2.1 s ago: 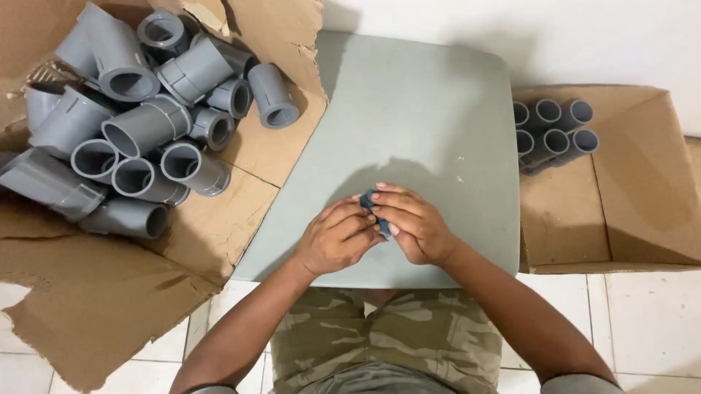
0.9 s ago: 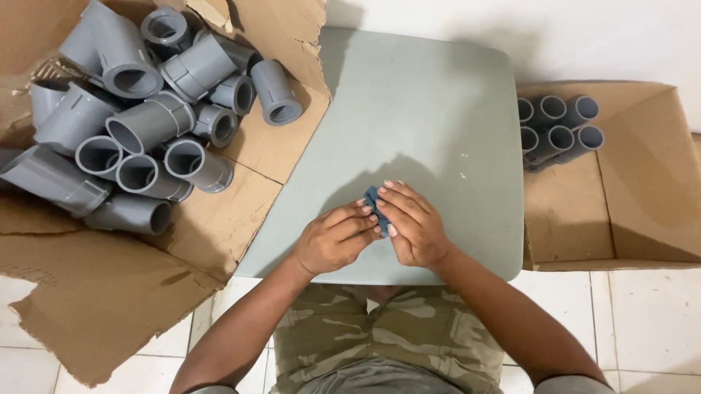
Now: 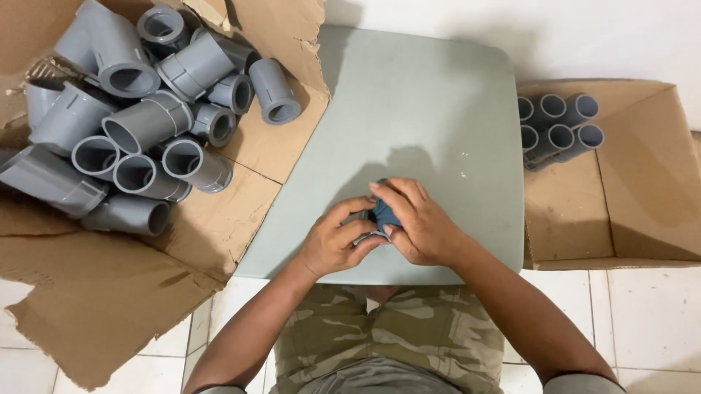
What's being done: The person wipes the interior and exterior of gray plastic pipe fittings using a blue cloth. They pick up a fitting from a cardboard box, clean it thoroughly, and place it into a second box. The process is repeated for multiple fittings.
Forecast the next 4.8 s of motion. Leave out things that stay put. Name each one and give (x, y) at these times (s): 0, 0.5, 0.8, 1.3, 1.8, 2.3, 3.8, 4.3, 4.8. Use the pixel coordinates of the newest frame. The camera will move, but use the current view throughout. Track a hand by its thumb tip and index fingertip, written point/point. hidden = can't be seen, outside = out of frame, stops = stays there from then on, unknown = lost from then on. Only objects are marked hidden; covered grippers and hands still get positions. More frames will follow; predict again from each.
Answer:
blue cloth: (384, 210) (383, 219) (383, 226) (390, 214) (387, 213) (386, 214) (432, 198) stops
gray plastic pipe fitting: (369, 227) (374, 220) (377, 231) (382, 213) (381, 217) (384, 222) (387, 206) (384, 200) (384, 200)
left hand: (384, 236)/(374, 227) (392, 247)/(381, 238) (376, 238)/(377, 237) (393, 239)/(387, 239) (392, 236)/(387, 232) (385, 226)/(380, 230) (388, 228)/(367, 189) (385, 224)/(369, 189) (389, 222)/(362, 186)
right hand: (390, 225)/(377, 191) (392, 232)/(387, 207) (385, 235)/(375, 207) (399, 230)/(393, 201) (395, 223)/(386, 198) (394, 218)/(381, 199) (421, 200)/(437, 182) (426, 200)/(439, 188) (413, 217)/(431, 188)

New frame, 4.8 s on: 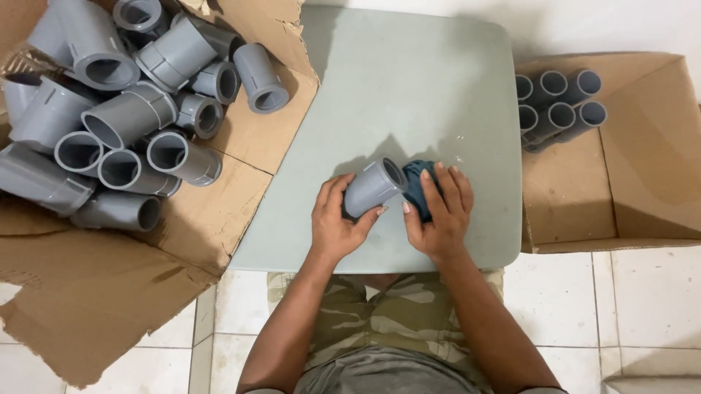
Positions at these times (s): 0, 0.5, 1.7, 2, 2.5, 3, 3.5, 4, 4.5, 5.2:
blue cloth: (419, 186) (417, 182) (388, 207) (421, 189) (407, 190) (415, 185) stops
gray plastic pipe fitting: (375, 187) (366, 181) (374, 185) (375, 186) (368, 190) (378, 208) (370, 209) (364, 204) (386, 204) (603, 183)
left hand: (381, 209)/(351, 175) (376, 200)/(343, 164) (374, 207)/(361, 167) (382, 207)/(359, 170) (372, 212)/(350, 172) (376, 230)/(355, 189) (361, 234)/(360, 213) (365, 232)/(345, 188) (389, 225)/(398, 207) (593, 199)/(614, 186)
right hand: (405, 204)/(422, 174) (410, 196)/(413, 173) (389, 220)/(381, 207) (424, 196)/(427, 175) (372, 227)/(391, 170) (367, 236)/(392, 176) (371, 237)/(381, 190) (361, 222)/(383, 177) (383, 230)/(394, 191) (574, 205)/(611, 173)

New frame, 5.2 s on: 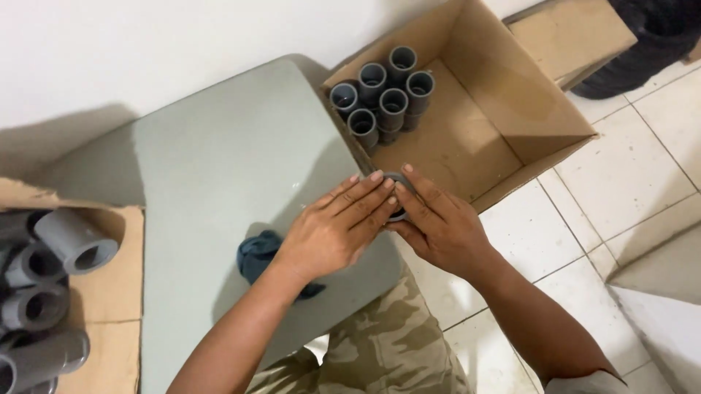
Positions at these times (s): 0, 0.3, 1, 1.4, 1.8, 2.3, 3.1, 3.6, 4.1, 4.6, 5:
blue cloth: (266, 259) (266, 259) (266, 259) (266, 259) (266, 259) (266, 259) (266, 259) (266, 259) (266, 259) (282, 257) (296, 255)
gray plastic pipe fitting: (393, 197) (412, 155) (380, 154) (382, 155) (383, 142) hidden hidden hidden hidden hidden hidden
gray plastic pipe fitting: (46, 357) (46, 357) (46, 357) (46, 357) (46, 357) (46, 357) (46, 357) (73, 331) (92, 323) (197, 271) (254, 246)
left hand: (387, 221)/(399, 198) (411, 198)/(410, 160) (410, 192)/(385, 172) (410, 190)/(387, 169) (408, 175)/(393, 161) (349, 191)/(344, 150) (75, 335)/(4, 349) (55, 368)/(11, 381) (74, 357)/(19, 369) (202, 307)/(122, 281) (274, 268)/(225, 236)
right hand: (390, 222)/(393, 185) (408, 173)/(409, 150) (384, 172)/(390, 170) (384, 175)/(379, 158) (396, 158)/(391, 144) (348, 166)/(333, 138) (73, 315)/(35, 299) (54, 369)/(9, 334) (69, 354)/(15, 329) (187, 310)/(170, 261) (295, 289)/(275, 229)

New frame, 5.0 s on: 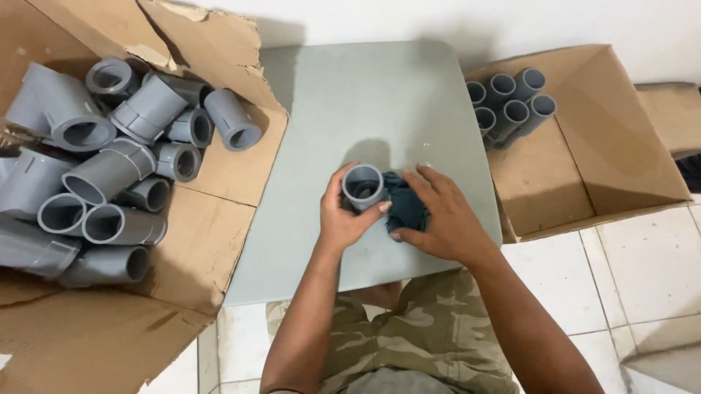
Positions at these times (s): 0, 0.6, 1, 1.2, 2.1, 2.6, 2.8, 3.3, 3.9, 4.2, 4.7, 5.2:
blue cloth: (404, 206) (411, 136) (383, 120) (384, 112) (386, 108) (390, 108) (392, 100) (386, 71) (381, 76) (378, 71) (371, 69) (377, 73)
gray plastic pipe fitting: (363, 187) (366, 152) (361, 140) (361, 137) (363, 130) (359, 127) (367, 118) (366, 115) (368, 116) (367, 113) (366, 117) (368, 123)
left hand: (390, 207)/(359, 163) (389, 166)/(363, 124) (374, 146)/(351, 105) (376, 149)/(364, 106) (378, 144)/(360, 100) (382, 135)/(351, 104) (388, 130)/(364, 99) (376, 130)/(364, 81) (375, 125)/(361, 79) (371, 125)/(360, 71) (369, 129)/(365, 75) (376, 134)/(368, 88)
right hand: (396, 234)/(404, 173) (413, 151)/(422, 126) (385, 137)/(391, 114) (390, 135)/(391, 115) (388, 123)/(395, 107) (387, 99)/(388, 96) (394, 96)/(393, 90) (398, 100)/(404, 82) (397, 103)/(400, 89) (386, 109)/(412, 74) (380, 112)/(380, 89) (382, 115)/(383, 93)

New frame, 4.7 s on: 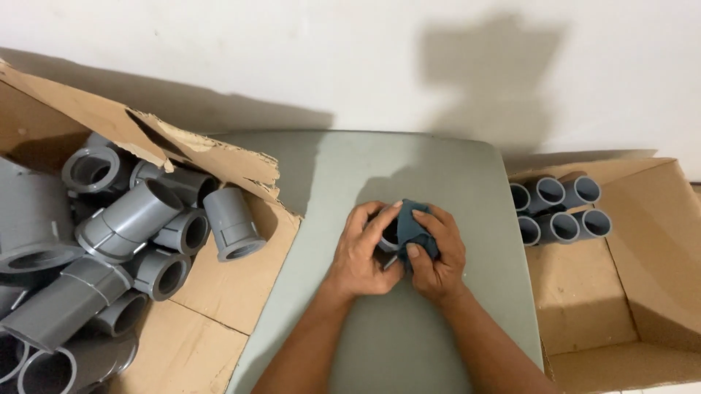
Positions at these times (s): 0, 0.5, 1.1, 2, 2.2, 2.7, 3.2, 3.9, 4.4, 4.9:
left hand: (397, 255)/(401, 203) (404, 260)/(402, 213) (413, 261)/(399, 210) (399, 266)/(399, 203) (401, 262)/(398, 206) (400, 273)/(390, 217) (407, 267)/(398, 201) (412, 248)/(403, 215) (412, 247)/(413, 243) (408, 244)/(403, 234)
right hand: (413, 243)/(416, 215) (416, 251)/(419, 220) (408, 259)/(419, 220) (414, 240)/(416, 213) (407, 246)/(413, 218) (411, 250)/(412, 220) (415, 243)/(416, 215) (418, 243)/(420, 219) stops

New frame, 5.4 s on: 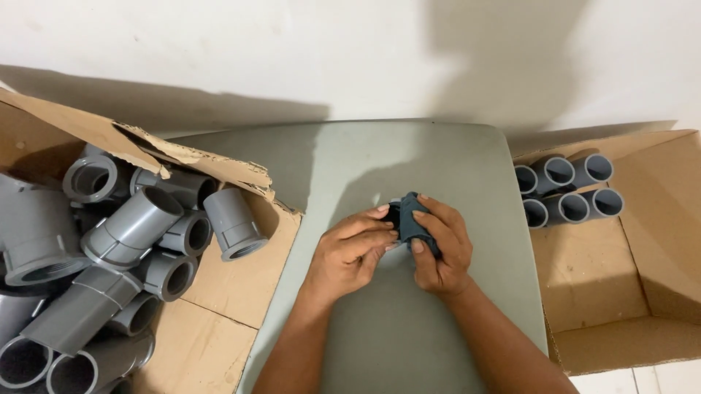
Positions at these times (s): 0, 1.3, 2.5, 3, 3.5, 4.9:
right hand: (420, 238)/(417, 213) (414, 245)/(408, 221) (428, 234)/(426, 209) (434, 225)/(431, 204) (428, 232)/(424, 210) (410, 238)/(413, 213)

